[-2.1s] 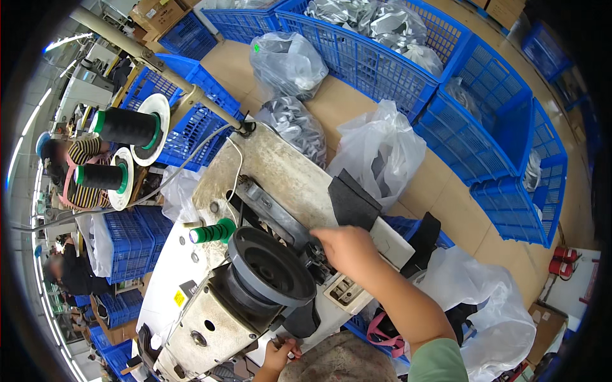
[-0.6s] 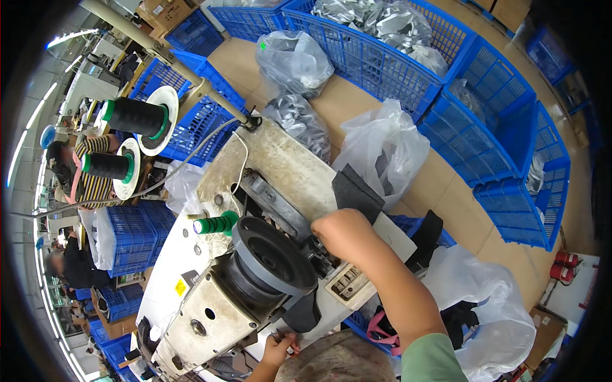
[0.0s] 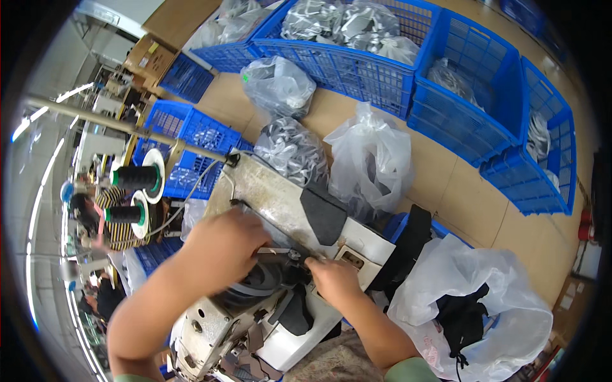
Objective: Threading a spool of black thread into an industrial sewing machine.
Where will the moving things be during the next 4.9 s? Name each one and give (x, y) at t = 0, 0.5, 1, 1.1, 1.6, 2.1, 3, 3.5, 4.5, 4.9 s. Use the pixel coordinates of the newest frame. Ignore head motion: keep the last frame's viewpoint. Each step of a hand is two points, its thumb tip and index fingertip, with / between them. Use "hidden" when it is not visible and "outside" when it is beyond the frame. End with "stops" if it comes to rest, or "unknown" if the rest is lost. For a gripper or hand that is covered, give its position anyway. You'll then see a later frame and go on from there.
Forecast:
orange-handled thread snips: (271, 251) (263, 249) (271, 247) (268, 248) (277, 249) (283, 253) hidden hidden (219, 182) (275, 212)
left hand: (252, 253)/(259, 245) (265, 250)/(265, 246) (275, 252)/(272, 245) (272, 253)/(268, 246) (275, 252)/(273, 245) (283, 253)/(285, 248) (302, 277)/(272, 255) (290, 263)/(267, 245) (215, 185)/(209, 184) (277, 211)/(278, 207)
right hand: (315, 271)/(309, 261) (309, 277)/(303, 264) (304, 279)/(301, 268) (304, 279)/(301, 269) (306, 280)/(300, 268) (304, 280)/(301, 269) (306, 274)/(306, 269) (300, 272)/(301, 270) (304, 278)/(303, 274) (308, 258)/(305, 258)

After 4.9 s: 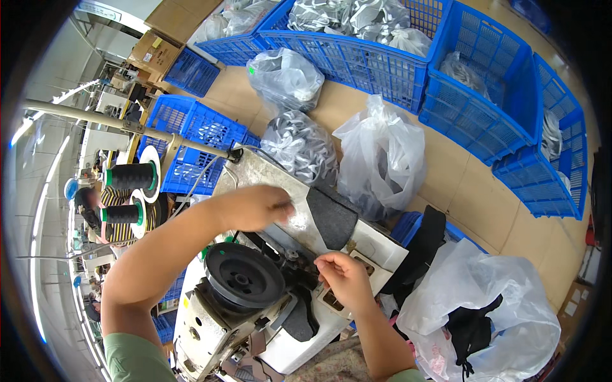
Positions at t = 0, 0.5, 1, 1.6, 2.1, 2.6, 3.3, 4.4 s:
orange-handled thread snips: (286, 212) (289, 237) (350, 240) (312, 264) (311, 266) (341, 294) (346, 287) (346, 287)
left hand: (287, 212)/(289, 208) (313, 226)/(308, 247) (310, 227)/(295, 246) (278, 243)/(277, 241) (285, 243)/(284, 241) (195, 296)/(184, 295) outside (287, 370)/(289, 367)
right hand: (319, 263)/(317, 263) (321, 254)/(328, 253) (346, 256)/(345, 241) (312, 271)/(317, 259) (318, 270)/(323, 258) (350, 297)/(341, 289) (392, 224)/(404, 202) (368, 329)/(368, 324)

